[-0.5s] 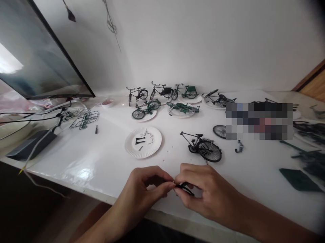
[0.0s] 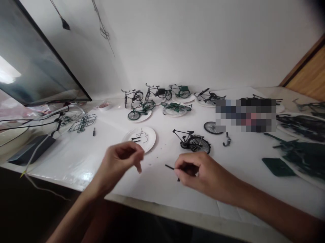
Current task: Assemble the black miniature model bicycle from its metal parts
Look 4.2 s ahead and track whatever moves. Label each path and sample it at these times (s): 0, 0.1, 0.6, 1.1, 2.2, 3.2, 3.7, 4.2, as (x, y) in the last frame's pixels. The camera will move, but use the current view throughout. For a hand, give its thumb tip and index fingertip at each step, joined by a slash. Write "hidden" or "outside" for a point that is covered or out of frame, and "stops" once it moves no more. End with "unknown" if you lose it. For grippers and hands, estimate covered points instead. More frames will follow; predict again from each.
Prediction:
black model bicycle frame with rear wheel: (192, 141) (192, 141) (192, 141) (194, 153) (186, 178) (178, 185) (173, 184) (171, 187)
black front fork with mudguard: (179, 171) (181, 167) (165, 157) (154, 153) (156, 163) (159, 171) (155, 170) (154, 169)
small silver headlight piece: hidden hidden hidden (158, 140) (158, 140) (158, 140) (168, 138) (170, 147)
left hand: (149, 154)/(146, 158) (151, 154)/(149, 155) (168, 159)/(166, 153) (156, 149)/(156, 149) (159, 155)/(155, 168) (163, 159)/(162, 162) (159, 157)/(160, 159) (159, 158)/(160, 157)
right hand: (174, 171)/(178, 178) (174, 163)/(179, 169) (165, 154)/(169, 155) (173, 139)/(175, 141) (171, 148)/(170, 157) (163, 136)/(163, 132) (169, 141)/(166, 139) (169, 152)/(170, 144)

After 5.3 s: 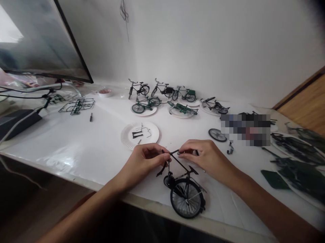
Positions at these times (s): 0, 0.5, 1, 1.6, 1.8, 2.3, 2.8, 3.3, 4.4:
black model bicycle frame with rear wheel: (183, 187) (183, 185) (186, 188) (188, 183) (189, 184) (197, 184) (197, 188) (191, 179) (193, 174)
black front fork with mudguard: (163, 167) (163, 167) (165, 168) (168, 164) (167, 165) (169, 166) (168, 164) (168, 157) (168, 157)
left hand: (171, 155)/(169, 156) (172, 154)/(171, 156) (174, 158)/(172, 157) (172, 153)/(170, 160) (173, 154)/(170, 162) (173, 152)/(172, 164) (169, 151)/(164, 169) (144, 123)/(146, 125) (193, 134)/(187, 125)
right hand: (178, 154)/(178, 156) (181, 151)/(178, 149) (177, 150)/(180, 156) (176, 146)/(175, 153) (176, 152)/(172, 152) (176, 150)/(177, 159) (176, 151)/(175, 154) (176, 149)/(175, 153) (192, 135)/(189, 136)

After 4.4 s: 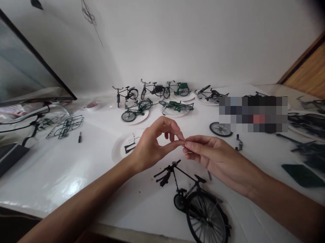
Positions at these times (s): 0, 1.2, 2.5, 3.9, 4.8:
black model bicycle frame with rear wheel: (196, 202) (198, 207) (196, 182) (208, 195) (209, 193)
black front fork with mudguard: (165, 175) (171, 190) (180, 182) (186, 190) (186, 184)
tiny metal screw: (184, 142) (189, 162) (188, 165) (193, 170) hidden
left hand: (188, 142)/(178, 133) (181, 168)/(183, 177) (184, 160)/(188, 162) (188, 168)/(187, 164) (187, 165)/(192, 157)
right hand: (187, 143)/(184, 143) (197, 161)/(199, 167) (197, 164)/(199, 162) (197, 166)/(196, 158) (194, 163)/(188, 154)

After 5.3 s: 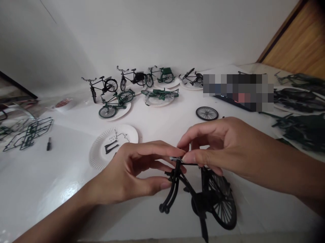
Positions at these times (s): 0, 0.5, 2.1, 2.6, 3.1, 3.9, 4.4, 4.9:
black model bicycle frame with rear wheel: (207, 192) (206, 194) (206, 177) (213, 197) (202, 166) stops
black front fork with mudguard: (175, 183) (173, 181) (170, 170) (174, 181) (167, 158) stops
small silver headlight piece: (174, 159) (174, 157) (171, 153) (176, 162) (168, 145) stops
thin black-handled screwdriver: hidden hidden (193, 145) (190, 153) (205, 134) (192, 147) (201, 135) (196, 142)
left hand: (172, 185)/(187, 152) (172, 181)/(183, 153) (169, 167)/(174, 154) (171, 182)/(178, 163) (166, 156)/(170, 144) (168, 158)/(171, 142) (168, 160)/(174, 140) (168, 156)/(175, 140)

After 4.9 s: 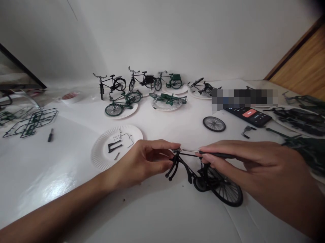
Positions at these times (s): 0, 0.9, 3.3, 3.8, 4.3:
black model bicycle frame with rear wheel: (209, 178) (211, 178) (209, 149) (207, 139) (200, 143)
black front fork with mudguard: (175, 165) (177, 168) (193, 181) (193, 172) (187, 174)
small silver headlight piece: (176, 151) hidden hidden hidden (174, 160)
thin black-handled screwdriver: (208, 153) (206, 154) (208, 168) (219, 161) (197, 164)
left hand: (174, 163)/(182, 148) (177, 167)/(185, 151) (174, 185)/(199, 180) (178, 174)/(193, 158) (181, 163)/(175, 154)
right hand: (208, 155)/(202, 154) (205, 152)/(203, 159) (216, 174)/(222, 183) (207, 159)/(213, 168) (204, 172)/(209, 178)

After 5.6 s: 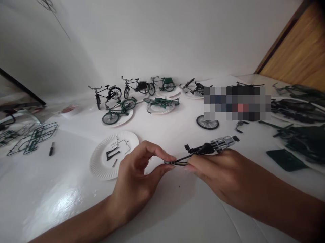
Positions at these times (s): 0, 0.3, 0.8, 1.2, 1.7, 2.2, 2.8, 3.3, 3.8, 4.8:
black model bicycle frame with rear wheel: (208, 148) (214, 148) (193, 143) (192, 142) (187, 141) (191, 135) (194, 144) (193, 138) (185, 139) (166, 137)
black front fork with mudguard: (179, 164) (190, 184) (190, 181) (187, 180) (184, 177) (183, 174) (186, 182) (180, 177) (170, 165) (146, 152)
small silver headlight piece: (168, 163) (170, 164) (173, 165) (173, 172) (170, 165) (172, 173) (173, 167) (166, 157) (160, 148) hidden
thin black-handled screwdriver: (186, 163) (195, 183) (194, 167) (191, 175) (185, 166) (188, 172) (185, 171) (187, 158) (188, 146) (192, 144)
left hand: (173, 166)/(167, 159) (176, 184)/(181, 188) (182, 168)/(168, 156) (180, 174)/(169, 164) (179, 166)/(165, 153) (174, 179)/(173, 172) (182, 171)/(168, 162) (169, 179)/(169, 191) (165, 150)/(159, 147) (148, 137)/(146, 130)
right hand: (191, 167)/(198, 178) (197, 177)/(211, 202) (201, 167)/(210, 173) (198, 172)/(210, 187) (200, 168)/(200, 182) (192, 162)/(194, 184) (203, 172)/(203, 189) (183, 173)/(192, 187) (188, 143)/(191, 158) (192, 136)/(191, 125)

